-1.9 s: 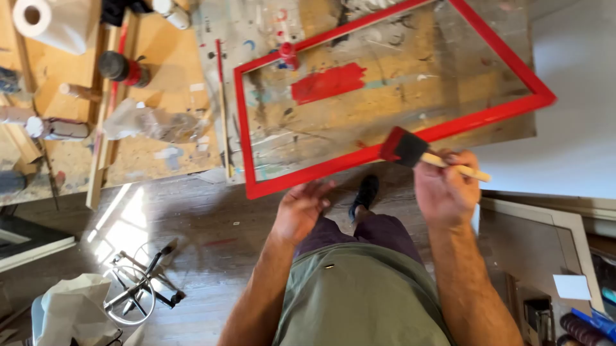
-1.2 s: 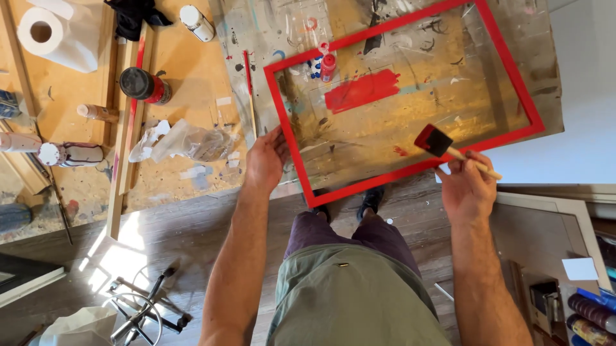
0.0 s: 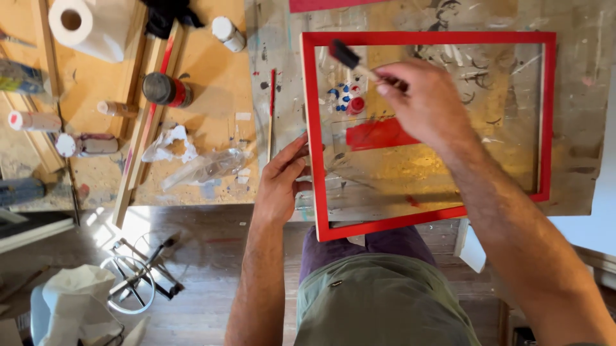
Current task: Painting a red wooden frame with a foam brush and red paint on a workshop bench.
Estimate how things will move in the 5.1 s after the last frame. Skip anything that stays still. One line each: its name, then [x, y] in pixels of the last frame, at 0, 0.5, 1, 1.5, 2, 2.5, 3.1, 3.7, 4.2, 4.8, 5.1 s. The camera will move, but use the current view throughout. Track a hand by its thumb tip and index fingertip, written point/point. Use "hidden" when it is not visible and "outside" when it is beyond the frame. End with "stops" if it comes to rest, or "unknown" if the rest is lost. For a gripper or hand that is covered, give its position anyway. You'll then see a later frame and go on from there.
foam brush with wooden handle: [360, 65] [432, 66] [476, 68] [380, 58] [577, 81] [535, 65] [501, 41] [410, 29] [556, 16] [564, 16] [556, 27]
left hand: [302, 162]/[306, 138] [304, 165]/[306, 137] [303, 170]/[306, 142] [303, 171]/[302, 145] [298, 172]/[299, 149] [298, 174]/[299, 150] [304, 173]/[305, 144] [300, 170]/[301, 147] [298, 165]/[299, 144] [300, 168]/[301, 147] [304, 172]/[302, 149]
right hand: [379, 91]/[375, 80] [442, 89]/[442, 76] [459, 98]/[462, 90] [403, 75]/[397, 62] [556, 107]/[550, 94] [529, 77]/[522, 71] [517, 43]/[533, 37] [428, 19]/[424, 15] [588, 13]/[590, 6] [594, 19]/[592, 11] [581, 26]/[580, 20]

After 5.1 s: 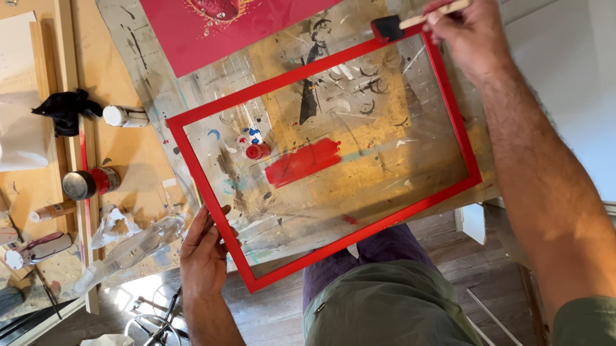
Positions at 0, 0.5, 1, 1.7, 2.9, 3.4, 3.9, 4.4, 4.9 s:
red wooden frame: [330, 154] [329, 152] [330, 151] [326, 145] [316, 166] [312, 171] [312, 178] [337, 166] [297, 291]
foam brush with wooden handle: [406, 24] [384, 21] [452, 98] [538, 193] [413, 239] [381, 272] outside outside outside
left hand: [215, 230]/[206, 209] [216, 230]/[209, 209] [218, 229]/[211, 209] [212, 224]/[208, 202] [209, 224]/[202, 196] [209, 219]/[204, 188] [208, 223]/[210, 207] [190, 217]/[198, 200] outside/[208, 340]
right hand: [429, 16]/[424, 13] [413, 10]/outside [489, 3]/[500, 14] [550, 193]/[553, 185] [423, 237]/[423, 244] [402, 265]/[405, 262] outside outside outside

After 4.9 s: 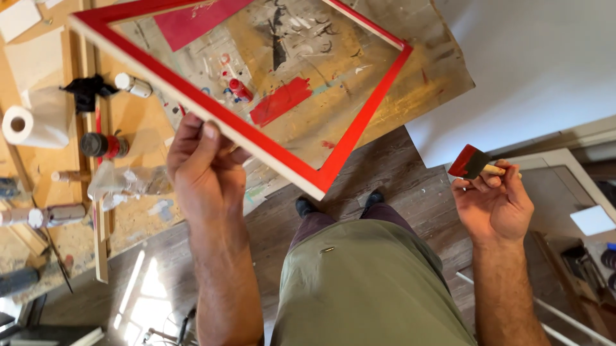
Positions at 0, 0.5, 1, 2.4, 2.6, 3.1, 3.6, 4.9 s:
red wooden frame: [265, 72] [279, 107] [301, 93] [269, 92] [270, 94] [276, 97] [261, 80] [268, 54]
foam brush with wooden handle: [484, 167] [446, 152] [335, 99] [292, 94] [292, 94] [292, 94] hidden [307, 83]
small red paint bottle: [241, 90] [241, 90] [241, 90] [280, 73] [279, 76] [279, 74] [287, 87] [372, 26]
left hand: [214, 127]/[204, 121] [309, 186]/[285, 181] [338, 169]/[347, 156] [306, 147]/[342, 140] [306, 151]/[346, 137] [316, 157]/[347, 159] [300, 139]/[324, 130] [282, 127]/[315, 133]
right hand: [511, 163]/[505, 166] [475, 145]/[467, 147] [353, 107]/[350, 96] [278, 85]/[280, 66] [276, 88]/[280, 68] [278, 83]/[279, 65] [300, 88]/[305, 83] [325, 93]/[327, 85]

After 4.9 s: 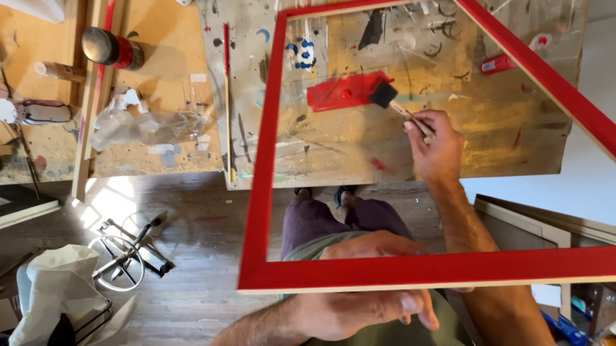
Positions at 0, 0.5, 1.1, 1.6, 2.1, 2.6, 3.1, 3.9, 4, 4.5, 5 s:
red wooden frame: [424, 139] [385, 136] [387, 147] [436, 182] [439, 168] [437, 169] [461, 213] [464, 212] [464, 219] [479, 218] [468, 210]
foam brush with wooden handle: [398, 107] [360, 89] [383, 99] [552, 338] outside outside outside outside outside outside outside
left hand: [424, 300]/[439, 283] [357, 308]/[432, 283] [371, 324]/[425, 291] [371, 288]/[382, 281] [349, 265]/[334, 261] [344, 264]/[376, 258] [350, 296]/[379, 290] [352, 305]/[357, 300] [353, 308]/[379, 290] [361, 315]/[386, 301] [356, 311]/[381, 299]
right hand: [408, 123]/[416, 116] [368, 87]/[380, 84] [411, 102]/[414, 102] outside outside outside outside outside outside outside outside

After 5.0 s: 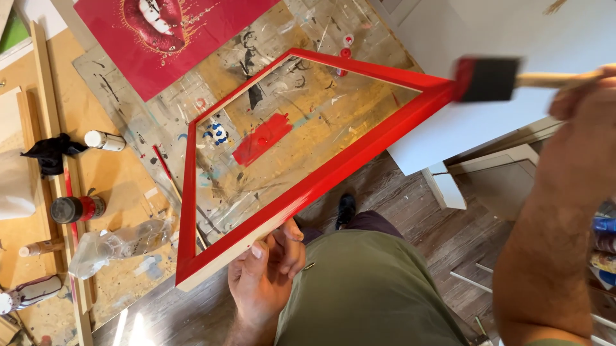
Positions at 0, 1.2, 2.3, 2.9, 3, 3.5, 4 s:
red wooden frame: [294, 144] [290, 149] [284, 159] [286, 162] [290, 156] [287, 158] [271, 183]
foam brush with wooden handle: [522, 79] [417, 167] [365, 223] [330, 254] [323, 264] [335, 259] [423, 240]
left hand: [260, 247]/[294, 240] [261, 242]/[282, 226] [270, 228]/[290, 241] [276, 230]/[288, 227] [277, 223]/[296, 211] [280, 223]/[299, 216] [274, 252]/[298, 236]
right hand: [603, 86]/[584, 98] [432, 196]/[432, 221] [421, 213]/[414, 220] [386, 237]/[387, 253] [376, 253]/[381, 253] [380, 261]/[381, 267] [464, 246]/[452, 254]

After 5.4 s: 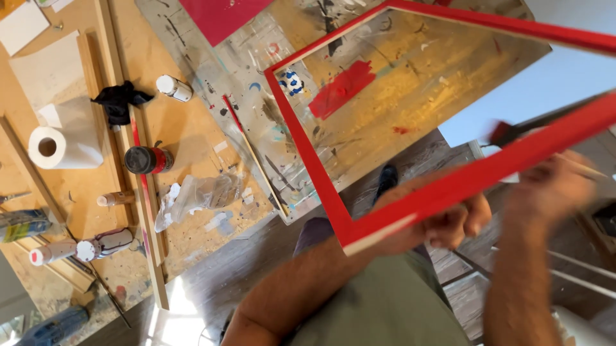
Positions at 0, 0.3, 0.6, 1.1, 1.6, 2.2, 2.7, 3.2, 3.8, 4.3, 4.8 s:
red wooden frame: [433, 101] [454, 105] [453, 110] [457, 120] [452, 121] [449, 129] [454, 128] [459, 127] [472, 121] [484, 121] [520, 120]
foam brush with wooden handle: [525, 139] [576, 247] [533, 224] [372, 295] [394, 295] [359, 343] [451, 251] [460, 244] [585, 163] [556, 242] outside
left hand: [460, 199]/[496, 196] [446, 186]/[490, 194] [442, 185]/[450, 209] [466, 204]/[473, 216] [451, 196]/[472, 217] [459, 213]/[474, 222] [465, 213]/[479, 226] [444, 203]/[475, 226] [473, 208]/[464, 229] [474, 217]/[476, 221] [495, 241]/[503, 203]
right hand: [545, 159]/[553, 164] [604, 268]/outside [601, 260]/[585, 279] [356, 341]/outside [381, 343]/outside outside [543, 316]/[531, 279] [514, 299]/[516, 282] outside outside outside

